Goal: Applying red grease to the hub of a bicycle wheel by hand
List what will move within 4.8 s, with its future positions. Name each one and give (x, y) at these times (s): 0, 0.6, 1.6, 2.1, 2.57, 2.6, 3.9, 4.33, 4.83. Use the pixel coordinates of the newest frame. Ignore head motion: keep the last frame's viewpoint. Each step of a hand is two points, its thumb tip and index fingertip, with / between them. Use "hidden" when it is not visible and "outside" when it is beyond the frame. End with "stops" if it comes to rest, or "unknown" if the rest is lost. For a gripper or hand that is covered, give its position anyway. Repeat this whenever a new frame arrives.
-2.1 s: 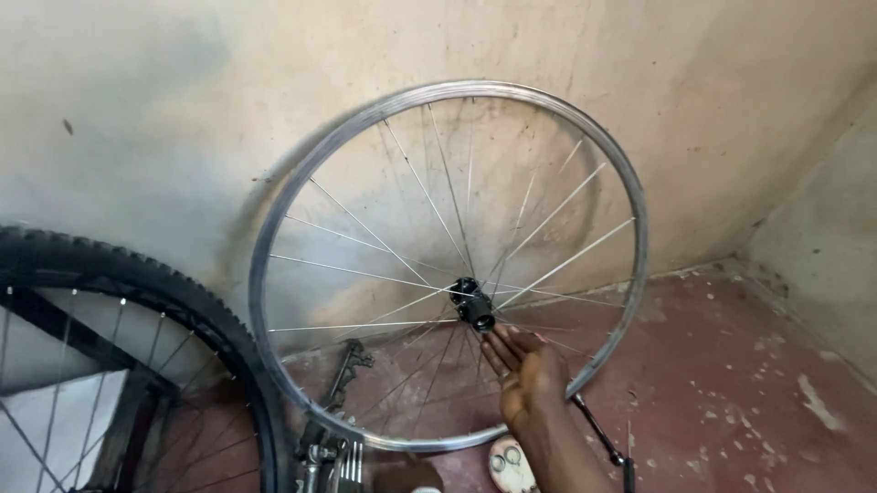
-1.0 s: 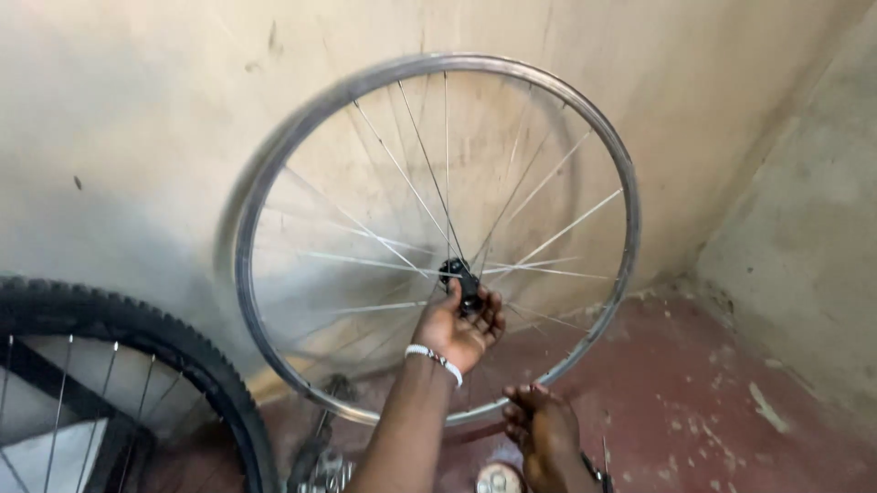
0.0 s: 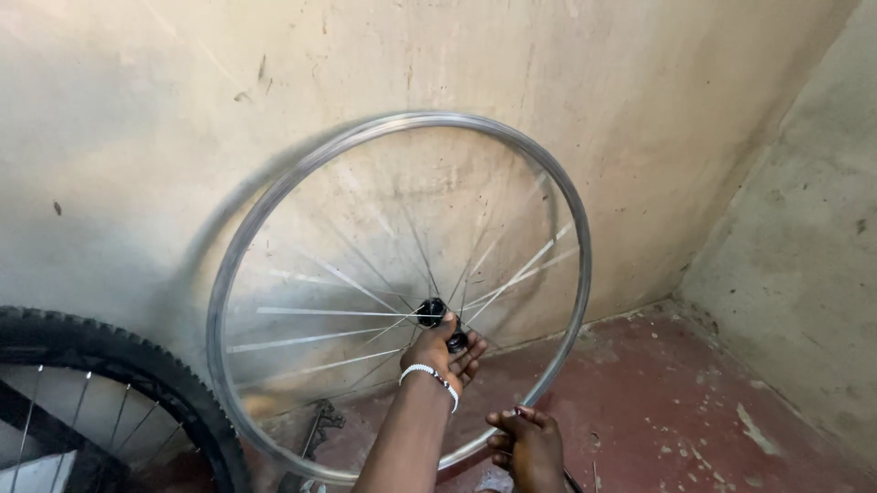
left hand: (448, 314)/(454, 325) (435, 318)/(448, 331) (442, 320)/(456, 328) (444, 320)/(463, 332) (443, 318)/(473, 341) (443, 318)/(472, 342) (450, 324)/(459, 335) (445, 328)/(450, 342) (443, 330)/(456, 347)
right hand: (514, 416)/(519, 410) (456, 377)/(450, 347) (458, 382)/(452, 346) (464, 353)/(447, 338) (481, 359)/(467, 351) (484, 361)/(468, 350) (462, 396)/(455, 342) (465, 377)/(449, 351) (487, 466)/(479, 451)

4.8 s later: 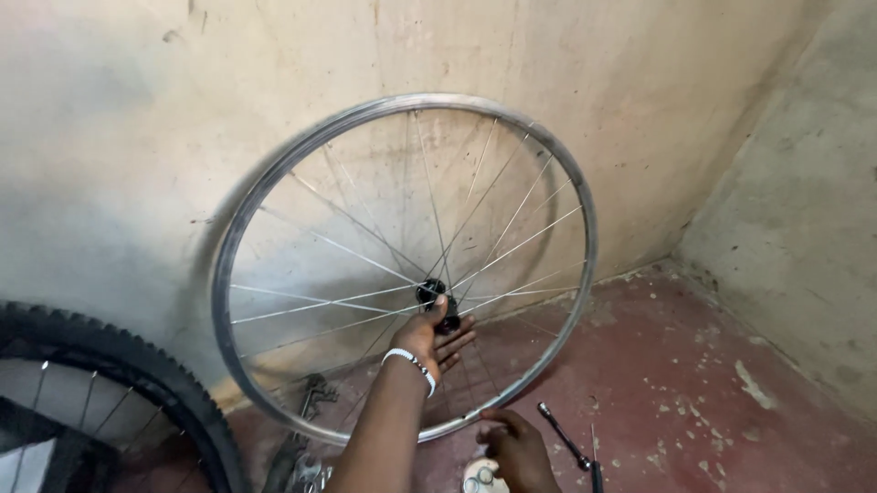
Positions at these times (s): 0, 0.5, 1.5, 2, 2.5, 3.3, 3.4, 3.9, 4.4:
open jar of red grease: hidden outside (453, 464) (460, 462) (370, 374) (323, 298) (324, 295) (339, 297) (337, 318)
left hand: (439, 296)/(454, 312) (391, 363)/(397, 418) (430, 434)/(441, 452) (441, 430)/(458, 453) (336, 336)/(368, 350) (272, 244)/(314, 268) (271, 239)/(310, 266) (287, 242)/(330, 262) (317, 274)/(313, 294)
right hand: (490, 432)/(482, 417) outside outside outside (466, 406)/(466, 363) (410, 378)/(456, 329) (414, 368)/(454, 328) (460, 322)/(447, 313) (406, 359)/(387, 351)

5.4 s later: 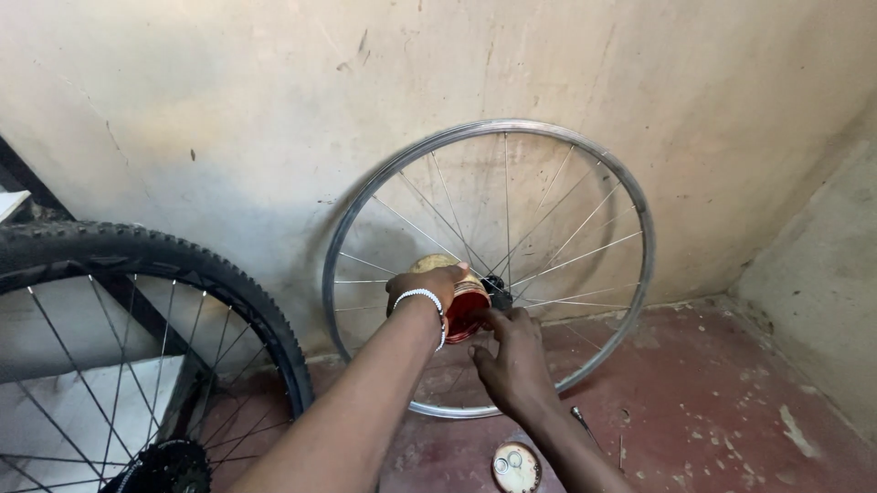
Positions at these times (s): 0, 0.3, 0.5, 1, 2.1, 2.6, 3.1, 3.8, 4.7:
right hand: (477, 354)/(477, 322) (482, 363)/(477, 325) (484, 357)/(479, 330) (460, 369)/(462, 337) (486, 359)/(474, 323) (476, 365)/(465, 339) (533, 399)/(523, 390) (527, 481)/(534, 464) (516, 477)/(508, 462)

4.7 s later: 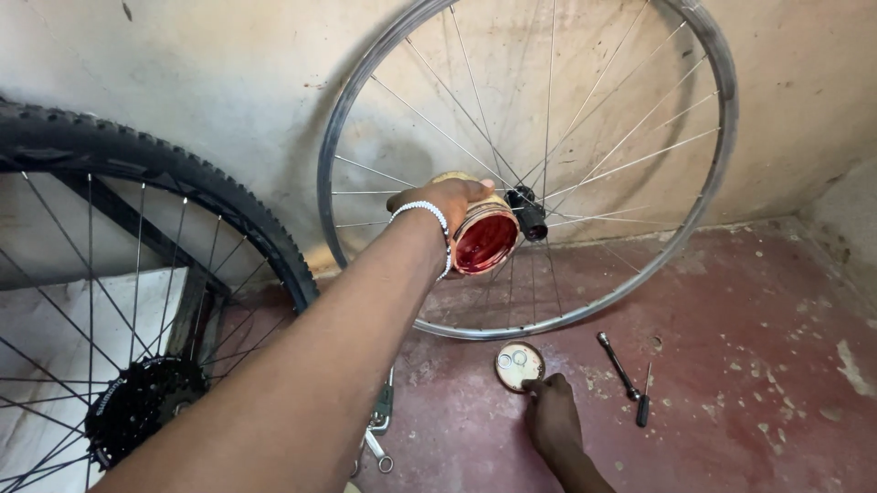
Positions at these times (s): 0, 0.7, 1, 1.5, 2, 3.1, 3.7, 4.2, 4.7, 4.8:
open jar of red grease: (476, 227) (478, 222) (472, 212) (474, 210) (478, 213) (486, 212) stops
left hand: (484, 185)/(420, 211) (483, 179)/(418, 212) (478, 164)/(409, 203) (475, 158)/(412, 209) (479, 165)/(417, 208) (491, 170)/(419, 207) stops
right hand: (533, 402)/(526, 387) (528, 377)/(532, 376) (543, 301)/(544, 295) (553, 262)/(557, 233) (540, 273)/(550, 230) (499, 281)/(492, 254) (536, 324)/(533, 310) (556, 406)/(546, 380) (546, 395)/(552, 364) (551, 395)/(552, 364)

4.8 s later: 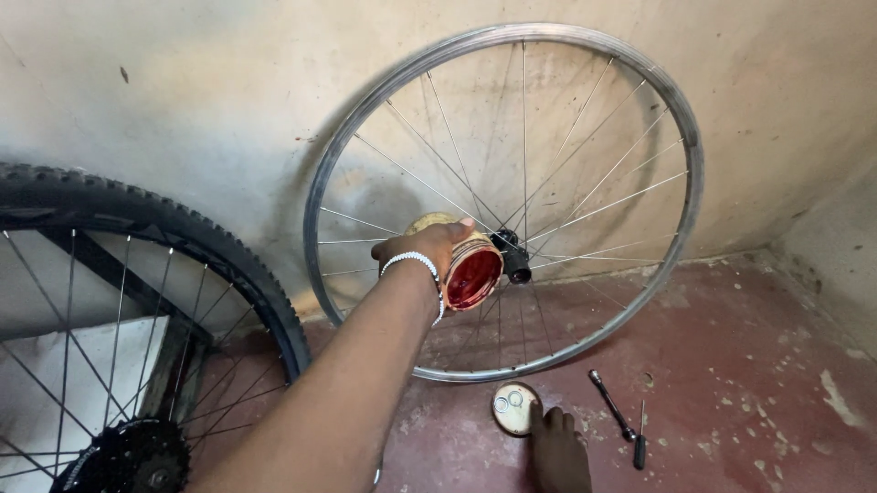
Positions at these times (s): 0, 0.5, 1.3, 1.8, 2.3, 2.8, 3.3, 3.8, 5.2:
open jar of red grease: (463, 264) (466, 264) (470, 261) (468, 257) (469, 257) (471, 259) (470, 257) (473, 251) (481, 253)
left hand: (463, 222)/(402, 257) (467, 224)/(406, 257) (471, 218)/(406, 252) (469, 209)/(403, 251) (470, 212)/(405, 254) (472, 214)/(402, 254) (470, 211)/(406, 252) (470, 203)/(411, 246) (469, 208)/(463, 220)
right hand: (540, 439)/(539, 405) (524, 412)/(530, 409) (523, 359)/(529, 355) (507, 320)/(534, 274) (498, 320)/(535, 276) (503, 325)/(533, 275) (508, 324)/(520, 275) (512, 316)/(523, 276) (531, 369)/(531, 357)

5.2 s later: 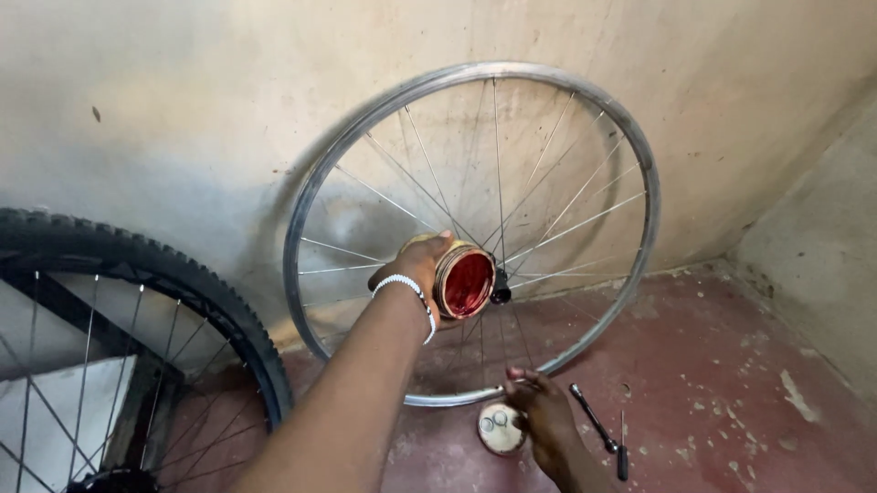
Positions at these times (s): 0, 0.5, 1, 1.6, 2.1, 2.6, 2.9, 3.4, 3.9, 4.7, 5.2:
left hand: (443, 235)/(438, 246) (450, 241)/(447, 254) (453, 241)/(449, 256) (438, 224)/(448, 241) (437, 225)/(448, 246) (439, 226)/(451, 248) (441, 223)/(450, 246) (444, 222)/(452, 242) (446, 217)/(449, 237) (455, 224)/(414, 264) (465, 236)/(411, 269)
right hand: (512, 386)/(511, 375) (507, 472)/(494, 442) (499, 464)/(498, 436) (501, 339)/(511, 311) (489, 334)/(499, 297) (496, 332)/(504, 293) (479, 342)/(508, 295) (481, 342)/(510, 293) (479, 341)/(515, 294) (511, 333)/(502, 294) (484, 343)/(479, 315)

